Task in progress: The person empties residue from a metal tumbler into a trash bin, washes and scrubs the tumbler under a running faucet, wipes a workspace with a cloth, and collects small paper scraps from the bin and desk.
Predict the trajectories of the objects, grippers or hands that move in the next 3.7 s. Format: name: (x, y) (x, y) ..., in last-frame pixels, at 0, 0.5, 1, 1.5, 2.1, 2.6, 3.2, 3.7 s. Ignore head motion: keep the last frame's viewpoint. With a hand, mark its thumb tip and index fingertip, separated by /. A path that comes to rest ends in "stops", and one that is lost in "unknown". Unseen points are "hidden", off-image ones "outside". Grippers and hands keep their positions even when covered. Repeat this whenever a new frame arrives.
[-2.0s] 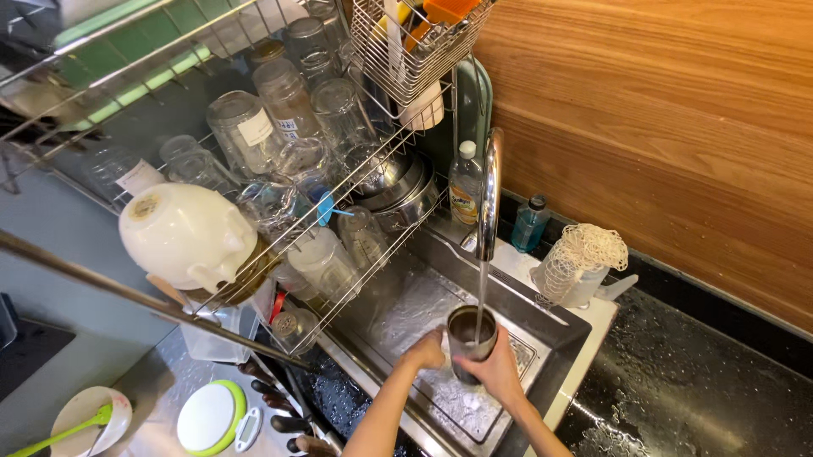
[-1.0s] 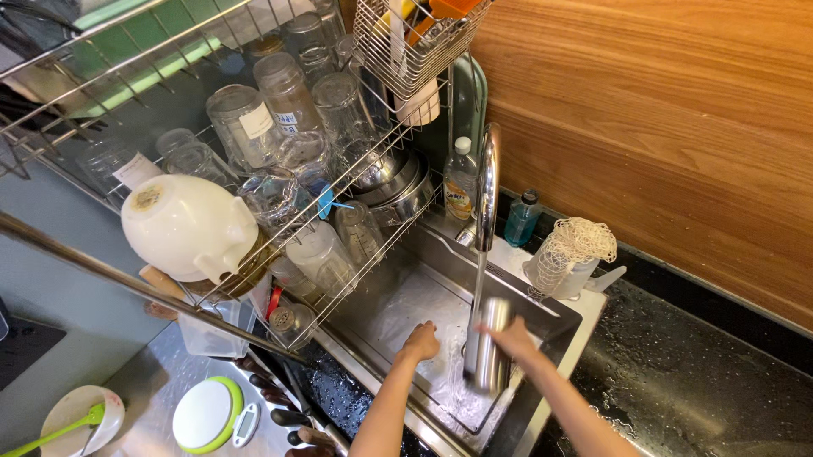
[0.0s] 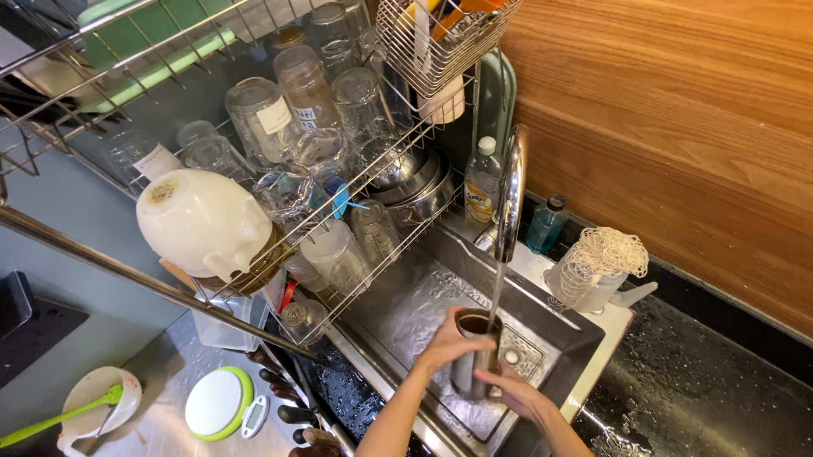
stainless steel tumbler: (474, 353) (503, 356) (494, 352) (384, 316) (310, 296) (323, 280) stops
green and white kitchen scale: (222, 404) (222, 404) (222, 404) (222, 404) (222, 404) (244, 387) (243, 361) (230, 373)
left hand: (491, 346)/(472, 305) (470, 251)/(463, 252) (497, 237)/(480, 236) (347, 350)/(341, 351) (236, 451)/outside (279, 399)/(263, 407) (267, 365)/(224, 338) (258, 376)/(216, 338)
right hand: (476, 373)/(482, 350) (509, 360)/(540, 340) (494, 379)/(495, 325) (385, 352)/(406, 286) (306, 306)/(301, 271) (331, 329)/(330, 296) (314, 436)/(308, 417) (280, 384)/(298, 364)

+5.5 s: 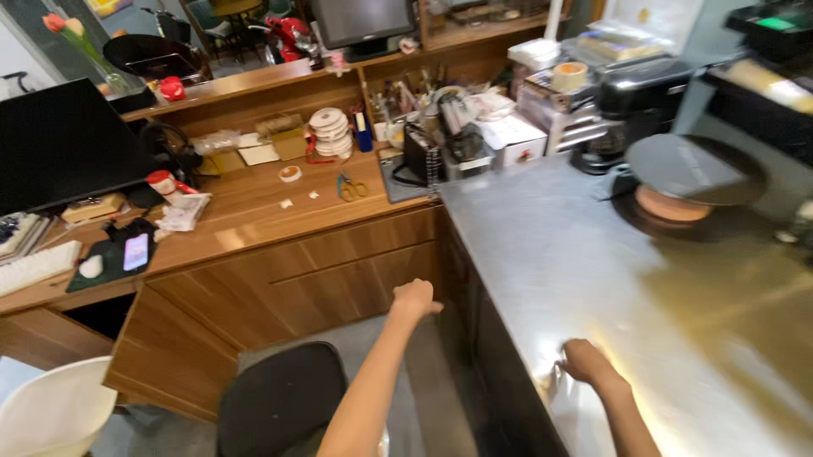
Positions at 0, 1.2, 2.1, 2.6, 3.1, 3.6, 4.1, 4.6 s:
small white paper flag: (286, 203) (286, 203) (319, 184) (316, 177) stops
small white paper flag: (314, 194) (314, 194) (331, 171) stops
left hand: (437, 315)/(427, 303) (293, 241)/(289, 242) (317, 200)/(317, 199) (312, 204)/(313, 201) (333, 200)/(333, 197) (354, 165)/(353, 157) (491, 171)/(491, 170) (543, 189)/(546, 185)
right hand: (565, 374)/(559, 346) (348, 221)/(352, 227) (348, 175)/(348, 180) (367, 160)/(364, 165) (349, 183)/(347, 189) (369, 157)/(373, 150) (539, 164)/(546, 158) (621, 206)/(628, 206)

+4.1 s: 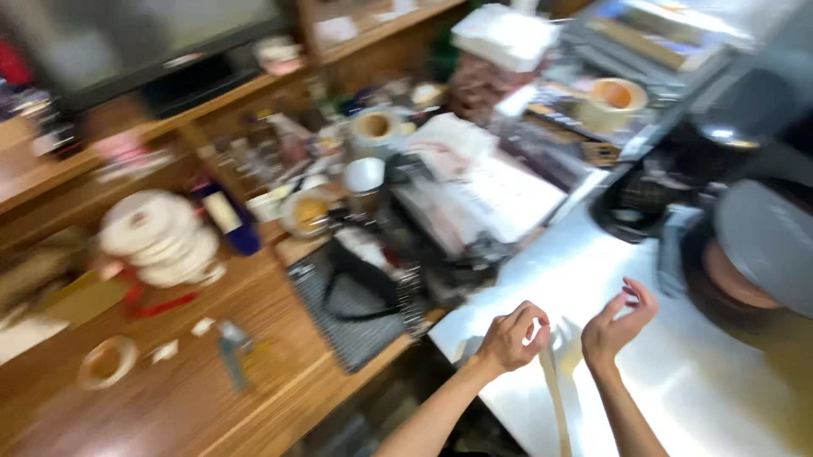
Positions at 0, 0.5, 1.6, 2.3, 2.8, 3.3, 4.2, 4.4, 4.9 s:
white striped cloth: (451, 146) (451, 146) (503, 89) (307, 283) (315, 319) (305, 286) (322, 290) stops
small white paper flag: (165, 352) (165, 352) (165, 352) (165, 352) (165, 352) (165, 352) (189, 345) (203, 345) (176, 353)
small white paper flag: (202, 326) (202, 326) (202, 326) (202, 326) (202, 326) (215, 316) (222, 333) (199, 333) (199, 333)
left hand: (541, 326)/(540, 323) (580, 284)/(581, 275) (515, 113)/(488, 111) (253, 301)/(259, 290) (249, 305)/(267, 318) (225, 317)/(224, 317) (187, 343)/(186, 349) (199, 347)/(198, 348) outside/(46, 446)
right hand: (618, 296)/(627, 284) (667, 270)/(667, 263) (604, 211)/(591, 207) unknown

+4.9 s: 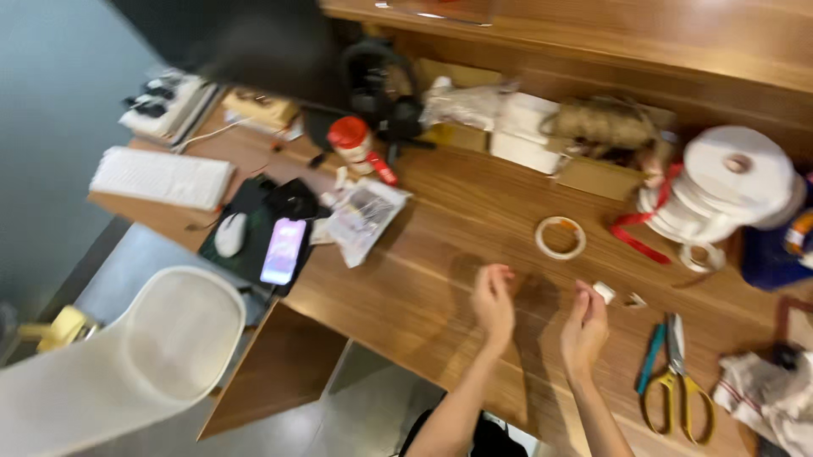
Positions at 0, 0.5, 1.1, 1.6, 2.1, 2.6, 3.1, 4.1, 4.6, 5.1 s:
left hand: (493, 269)/(505, 272) (230, 354)/(220, 346) outside outside outside outside outside outside outside outside
right hand: (585, 295)/(577, 285) (316, 309)/(311, 302) outside outside outside outside outside outside outside outside

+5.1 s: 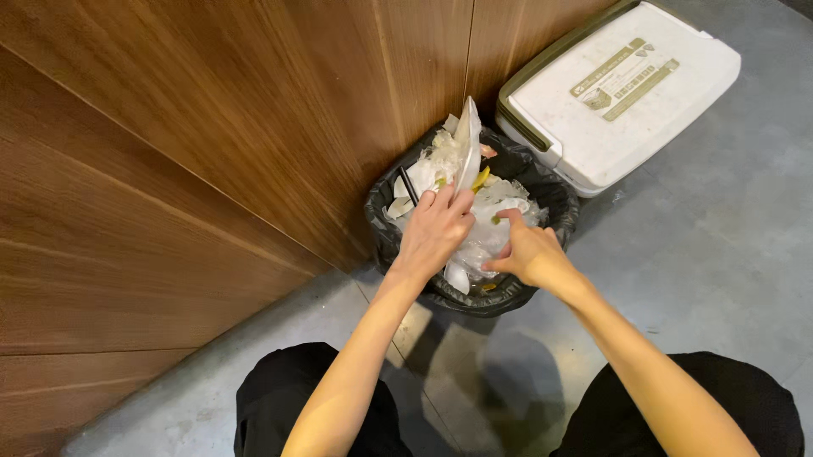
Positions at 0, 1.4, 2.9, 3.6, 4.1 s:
white paper flag with blue mark: hidden hidden hidden (425, 198) (485, 230)
white foam food tray: (466, 146) (460, 172) (501, 186) (488, 183) (487, 170)
black straw: (409, 188) (396, 229) (428, 279) (440, 277) (440, 277)
crumpled clear plastic bag: (493, 226) (482, 266) stops
left hand: (465, 211)/(460, 225) (477, 226)/(473, 220) (432, 227)/(434, 231) (411, 199)/(420, 203) (474, 223)/(487, 227)
right hand: (485, 269)/(499, 220) (491, 205)/(486, 180) (557, 237)/(513, 180) (512, 247)/(504, 186) (509, 233)/(510, 178)

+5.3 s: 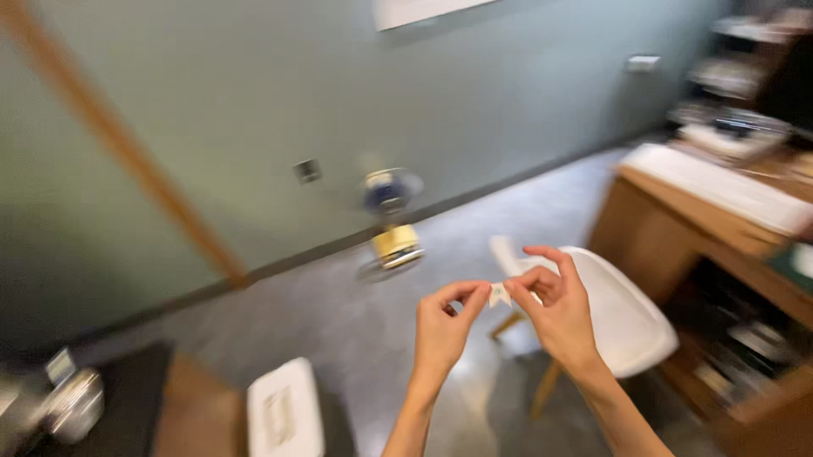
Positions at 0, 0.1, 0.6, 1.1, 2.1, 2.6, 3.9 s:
white paper flag with blue mark: (499, 294) (607, 282) outside outside hidden hidden outside
left hand: (491, 291)/(490, 288) (599, 279)/(599, 275) outside outside outside outside unknown
right hand: (507, 291)/(526, 251) (615, 279)/(645, 242) outside outside unknown

